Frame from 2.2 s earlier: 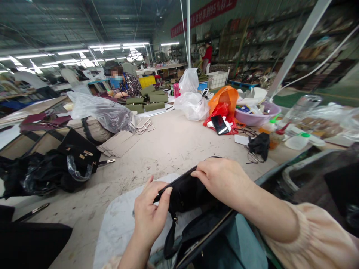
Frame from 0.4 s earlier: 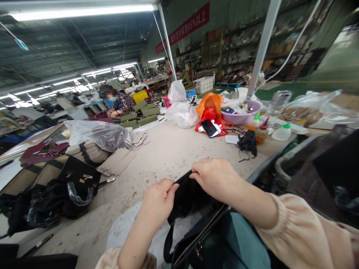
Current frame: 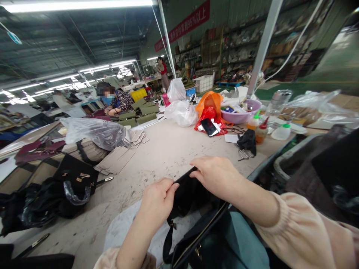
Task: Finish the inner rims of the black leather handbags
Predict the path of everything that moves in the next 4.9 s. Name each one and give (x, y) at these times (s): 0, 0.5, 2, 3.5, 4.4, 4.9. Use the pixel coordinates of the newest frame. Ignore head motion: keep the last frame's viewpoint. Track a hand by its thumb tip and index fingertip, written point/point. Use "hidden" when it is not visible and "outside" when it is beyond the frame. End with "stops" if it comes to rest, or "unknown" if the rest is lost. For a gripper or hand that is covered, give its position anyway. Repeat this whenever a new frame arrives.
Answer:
black leather handbag: (197, 223) (197, 221) (199, 213) (201, 208) (179, 223) (175, 237)
left hand: (176, 183)/(172, 197) (183, 180)/(182, 184) (194, 168)/(191, 172) (195, 163)/(195, 167) (152, 177)/(148, 187) unknown
right hand: (194, 172)/(193, 168) (193, 171)/(195, 172) (204, 165)/(200, 161) (210, 163)/(206, 150) outside/(204, 225) (214, 209)/(197, 202)

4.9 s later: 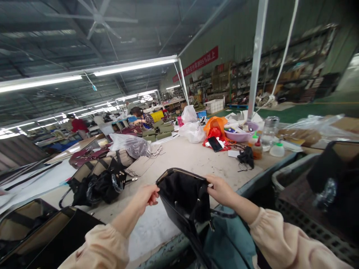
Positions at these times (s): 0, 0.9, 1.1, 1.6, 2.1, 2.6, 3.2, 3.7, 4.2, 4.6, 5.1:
right hand: (207, 187)/(197, 183) (201, 188)/(196, 175) (201, 186)/(195, 176) (203, 186)/(196, 175) (196, 184)/(192, 178) (196, 181)/(194, 182) (196, 181)/(196, 183) (191, 180)/(193, 184) (191, 179)/(196, 186) (191, 181)/(193, 184) (188, 178)/(190, 182)

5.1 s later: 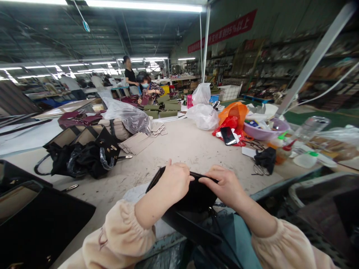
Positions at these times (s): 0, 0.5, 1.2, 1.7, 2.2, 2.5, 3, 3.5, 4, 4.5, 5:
black leather handbag: (192, 208) (187, 206) (187, 206) (185, 201) (184, 202) (183, 204) (182, 203) (182, 201) (179, 201) stops
left hand: (193, 177)/(188, 180) (188, 173)/(181, 176) (185, 172)/(182, 177) (181, 172)/(174, 176) (179, 168)/(173, 171) (178, 169)/(172, 172) (178, 169)/(173, 172) (172, 171)/(165, 173) (172, 168)/(165, 171) stops
right hand: (201, 178)/(202, 183) (201, 176)/(205, 184) (196, 179)/(197, 178) (195, 173)/(201, 181) (194, 174)/(202, 182) (191, 177)/(196, 182) (185, 174)/(190, 178) (185, 173)/(192, 179) (185, 173)/(191, 179) (179, 170)/(183, 176) (179, 170)/(184, 175)

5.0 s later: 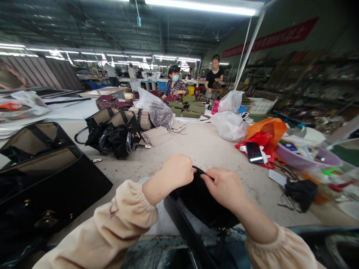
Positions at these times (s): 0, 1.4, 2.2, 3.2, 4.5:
black leather handbag: (197, 208) (199, 207) (203, 203) (206, 203) (201, 202)
right hand: (204, 175)/(208, 182) (223, 189)/(221, 192) (225, 187)/(222, 189) (226, 183)/(227, 191) (226, 185)/(227, 192)

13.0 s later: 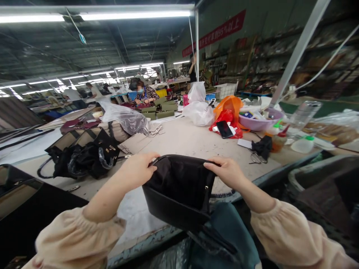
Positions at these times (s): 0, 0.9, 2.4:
black leather handbag: (178, 191) (177, 195) (177, 199)
left hand: (155, 166)/(159, 157) (169, 163)/(167, 165) (167, 164)/(167, 167)
right hand: (205, 164)/(204, 164) (197, 167)/(196, 169) (178, 170)/(177, 163)

